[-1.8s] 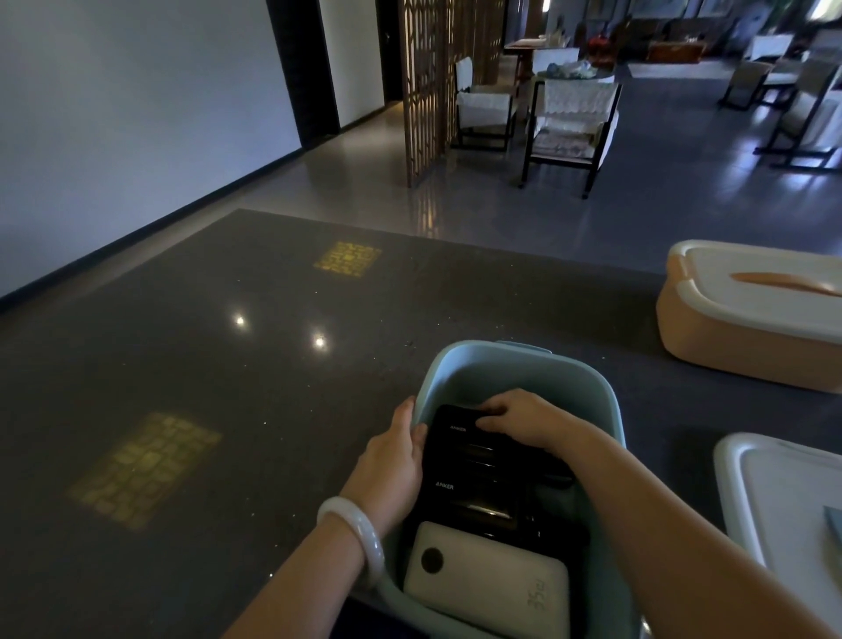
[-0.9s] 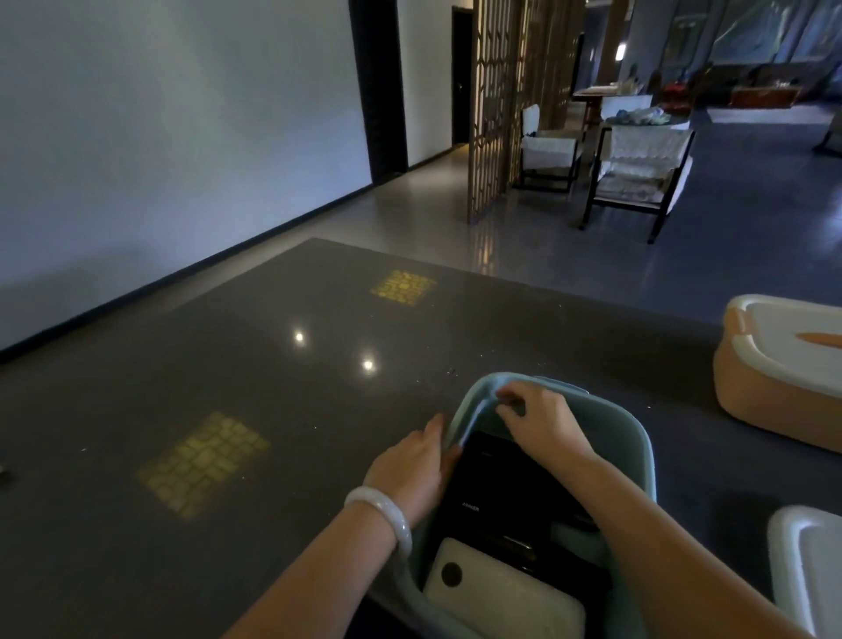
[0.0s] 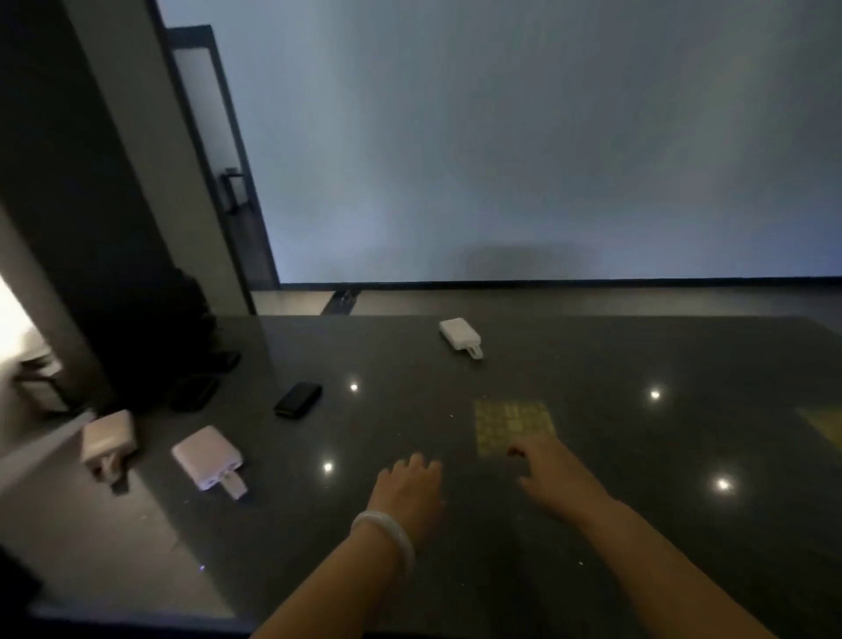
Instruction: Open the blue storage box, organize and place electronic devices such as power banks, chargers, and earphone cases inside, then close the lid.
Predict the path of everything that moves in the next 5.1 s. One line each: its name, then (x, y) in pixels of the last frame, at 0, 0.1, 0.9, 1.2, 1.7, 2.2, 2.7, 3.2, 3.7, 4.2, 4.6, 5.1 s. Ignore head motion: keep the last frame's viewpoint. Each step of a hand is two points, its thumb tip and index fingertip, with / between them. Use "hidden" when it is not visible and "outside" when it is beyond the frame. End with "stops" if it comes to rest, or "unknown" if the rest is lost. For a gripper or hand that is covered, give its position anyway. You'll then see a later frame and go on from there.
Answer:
white power bank with cable loop: (460, 335) (460, 335) (460, 335) (455, 330) (463, 341) (435, 410) (397, 431) (393, 431) (391, 431) (417, 454) (571, 450) outside
glossy pink power bank: (207, 456) (207, 456) (207, 456) (207, 456) (207, 456) (207, 456) (207, 456) (198, 447) (236, 454) (321, 449) (474, 435) outside
left hand: (444, 492)/(438, 466) (411, 485)/(407, 462) (394, 404)/(381, 378) (402, 401)/(383, 374) (402, 404)/(384, 376) (397, 405)/(381, 378) (361, 450)/(343, 419) (248, 427)/(202, 420) (260, 465)/(232, 425) (335, 459)/(323, 419) (488, 455)/(485, 404) outside
right hand: (520, 475)/(504, 447) (481, 465)/(470, 436) (424, 394)/(429, 376) (436, 350)/(455, 329) (449, 348)/(478, 332) (423, 424)/(449, 391) (374, 443)/(411, 413) (366, 444)/(408, 414) (367, 443)/(408, 413) (393, 468)/(434, 443) (536, 467)/(592, 445) outside

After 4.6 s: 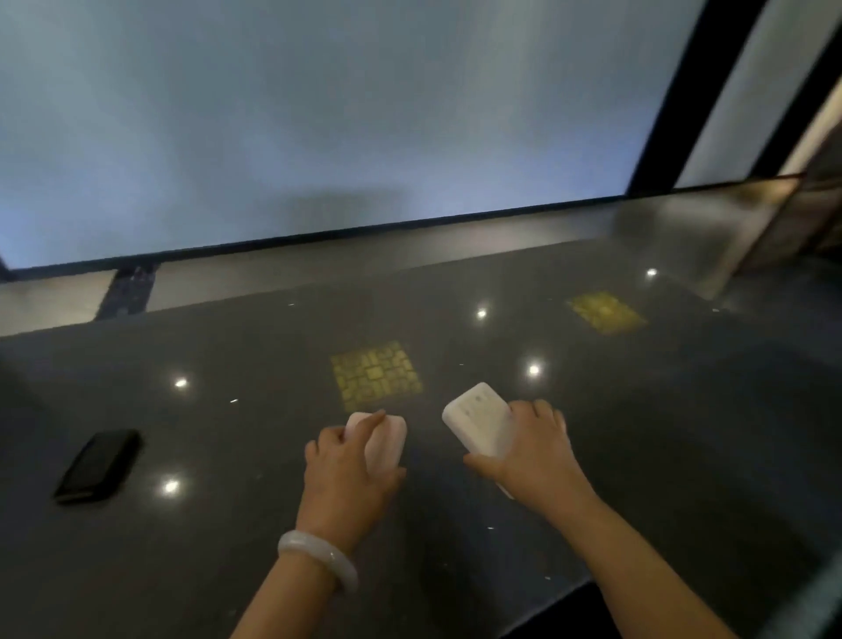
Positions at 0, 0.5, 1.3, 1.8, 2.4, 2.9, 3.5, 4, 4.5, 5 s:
white power bank with cable loop: (483, 422) outside outside outside outside outside outside outside stops
glossy pink power bank: (378, 441) (735, 504) outside outside outside outside outside outside outside outside
left hand: (404, 462)/(384, 403) (777, 555)/(763, 463) outside outside outside outside outside outside outside outside
right hand: (459, 458)/(500, 410) (836, 555)/outside outside outside outside outside outside outside outside outside

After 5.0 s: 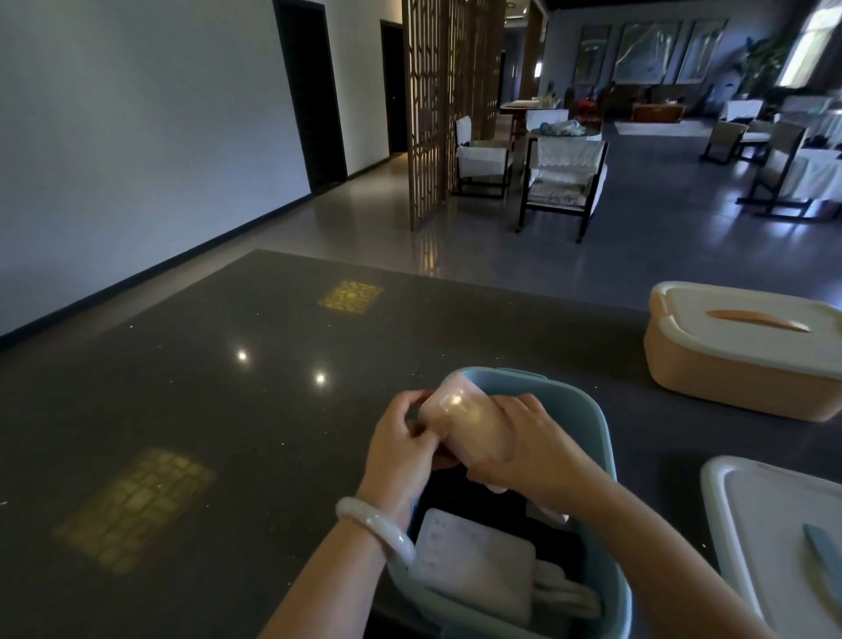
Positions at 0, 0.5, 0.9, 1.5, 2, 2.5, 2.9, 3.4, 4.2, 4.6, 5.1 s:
glossy pink power bank: (468, 422) (474, 482) (472, 491) (474, 492) (476, 492) (465, 486) stops
left hand: (448, 412)/(441, 395) (421, 447)/(423, 421) (420, 447)/(420, 423) (418, 447)/(420, 422) (419, 447)/(420, 422) (427, 440)/(435, 420) (259, 515)/(245, 495) outside unknown
right hand: (465, 474)/(479, 403) (485, 516)/(478, 444) (484, 503)/(471, 452) (494, 507)/(475, 456) (496, 509)/(476, 457) (479, 454)/(470, 418) (290, 458)/(272, 432) outside unknown

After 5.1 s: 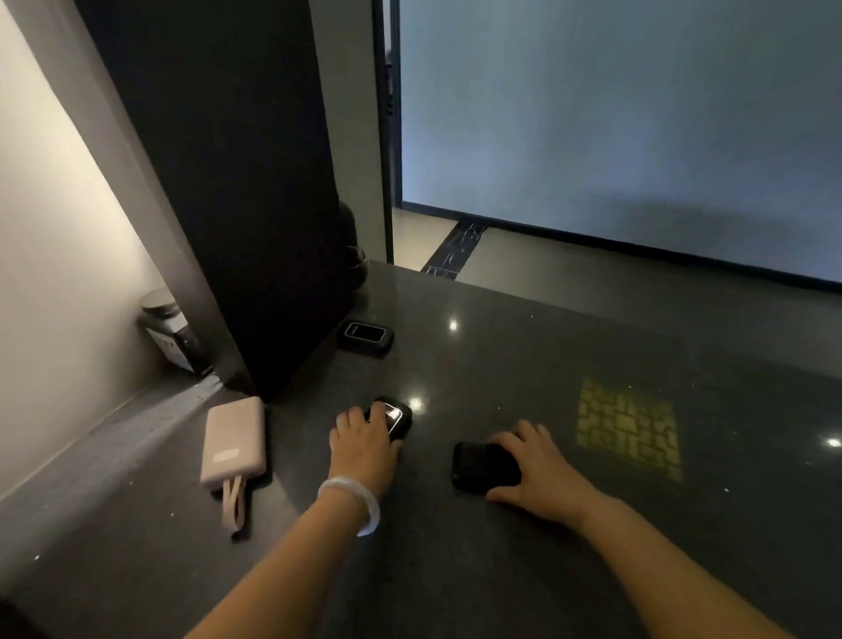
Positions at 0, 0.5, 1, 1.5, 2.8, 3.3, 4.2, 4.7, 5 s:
plain black pocket device: (485, 466) (719, 603) hidden hidden hidden hidden hidden hidden hidden
black pocket device with silver-rimmed screen: (388, 419) (598, 545) outside hidden hidden hidden hidden hidden hidden
left hand: (401, 432)/(379, 395) (614, 576)/(581, 497) outside unknown
right hand: (482, 491)/(483, 438) (692, 631)/(721, 584) unknown

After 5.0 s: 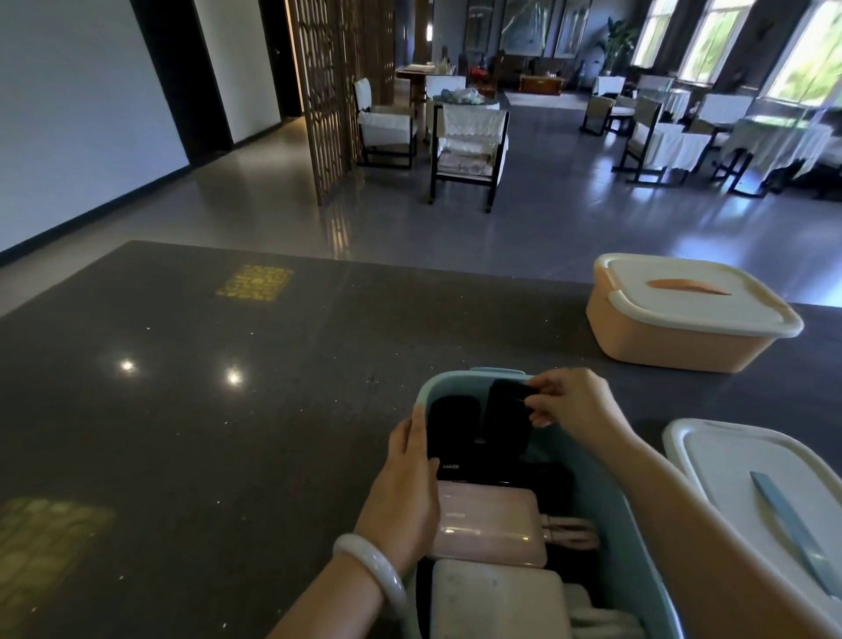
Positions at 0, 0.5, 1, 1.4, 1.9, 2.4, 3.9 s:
left hand: (438, 455)/(421, 390) (430, 460)/(416, 396) (432, 459)/(416, 397) (433, 459)/(419, 397) (303, 521)/(290, 492) outside unknown
right hand: (532, 405)/(528, 392) (513, 419)/(514, 407) (516, 414)/(521, 405) (526, 421)/(526, 408) (334, 457)/(321, 436) outside unknown

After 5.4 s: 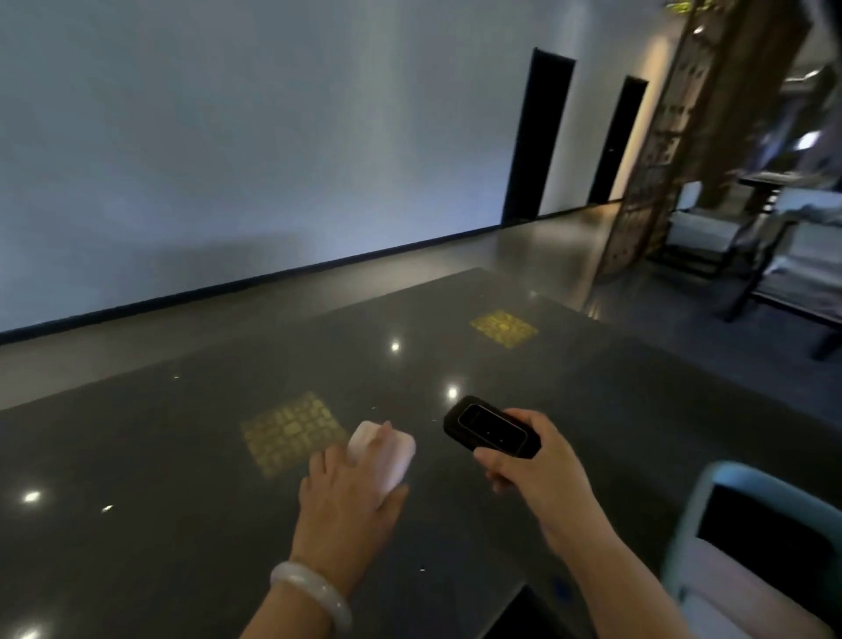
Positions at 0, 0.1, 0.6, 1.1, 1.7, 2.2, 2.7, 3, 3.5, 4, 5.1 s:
pale peach power bank: (382, 456) (479, 449) (796, 463) (790, 476) (742, 466) (754, 470) (755, 473) (756, 473) (755, 474) (797, 479) (829, 532)
black pocket device with silver-rimmed screen: (492, 428) (596, 431) outside outside outside outside outside outside outside hidden hidden
left hand: (406, 472)/(388, 410) (471, 470)/(456, 408) (711, 502)/(699, 430) (750, 525)/(745, 458) (746, 524)/(740, 452) (736, 531)/(746, 461) (732, 531)/(742, 460) (732, 530)/(743, 461) (735, 529)/(742, 458) (780, 534)/(757, 424) (714, 490)/(699, 498)
right hand: (478, 457)/(497, 418) (548, 458)/(570, 422) outside outside outside outside outside outside outside (761, 511)/(751, 532) (801, 579)/(835, 520)

